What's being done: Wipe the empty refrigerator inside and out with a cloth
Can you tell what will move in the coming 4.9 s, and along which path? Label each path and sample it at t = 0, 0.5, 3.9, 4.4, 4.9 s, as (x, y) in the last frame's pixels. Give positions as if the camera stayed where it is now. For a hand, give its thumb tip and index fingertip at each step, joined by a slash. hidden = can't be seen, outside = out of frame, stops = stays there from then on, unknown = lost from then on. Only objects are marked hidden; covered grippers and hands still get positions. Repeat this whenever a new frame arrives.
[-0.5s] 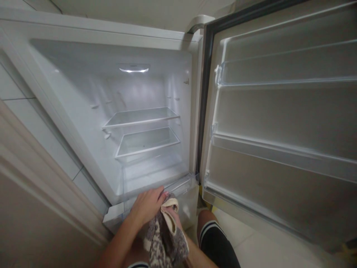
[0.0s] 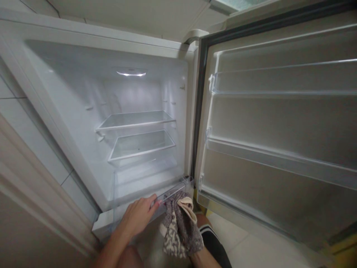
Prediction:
brown patterned cloth: hidden hidden (137, 209) (129, 210) (131, 202)
clear plastic fridge drawer: (146, 192) (144, 213) hidden hidden hidden
left hand: (157, 201)/(155, 204) (148, 235)/(155, 221) unknown

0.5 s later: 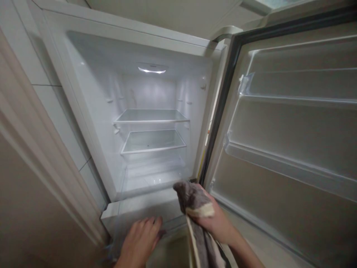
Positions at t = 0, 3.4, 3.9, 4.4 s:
brown patterned cloth: hidden (145, 205) (137, 205) (139, 198)

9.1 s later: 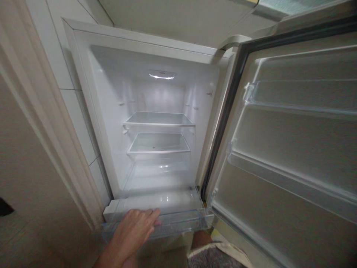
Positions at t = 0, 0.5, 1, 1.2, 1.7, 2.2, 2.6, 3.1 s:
brown patterned cloth: hidden hidden (188, 233) (180, 219) (182, 208) (172, 213) (174, 214) (176, 183)
clear plastic fridge drawer: (159, 203) (155, 179) (150, 176) stops
left hand: (147, 225)/(156, 221) (155, 187)/(156, 186) (163, 189)/(169, 190) (159, 199)/(164, 200) (178, 220)/(178, 207) (161, 190)/(160, 187) (166, 188)/(167, 184) (144, 196)/(146, 195)

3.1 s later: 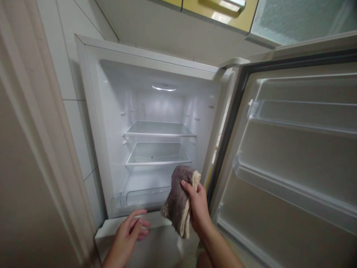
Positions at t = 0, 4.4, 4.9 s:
brown patterned cloth: (180, 199) (146, 132) (166, 135)
left hand: (145, 215)/(146, 213) (151, 133)/(149, 131) (168, 136)/(171, 133)

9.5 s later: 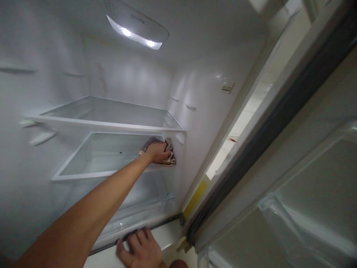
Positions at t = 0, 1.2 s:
brown patterned cloth: (161, 151) (147, 140)
left hand: (171, 153)/(167, 149) (139, 141)/(141, 142)

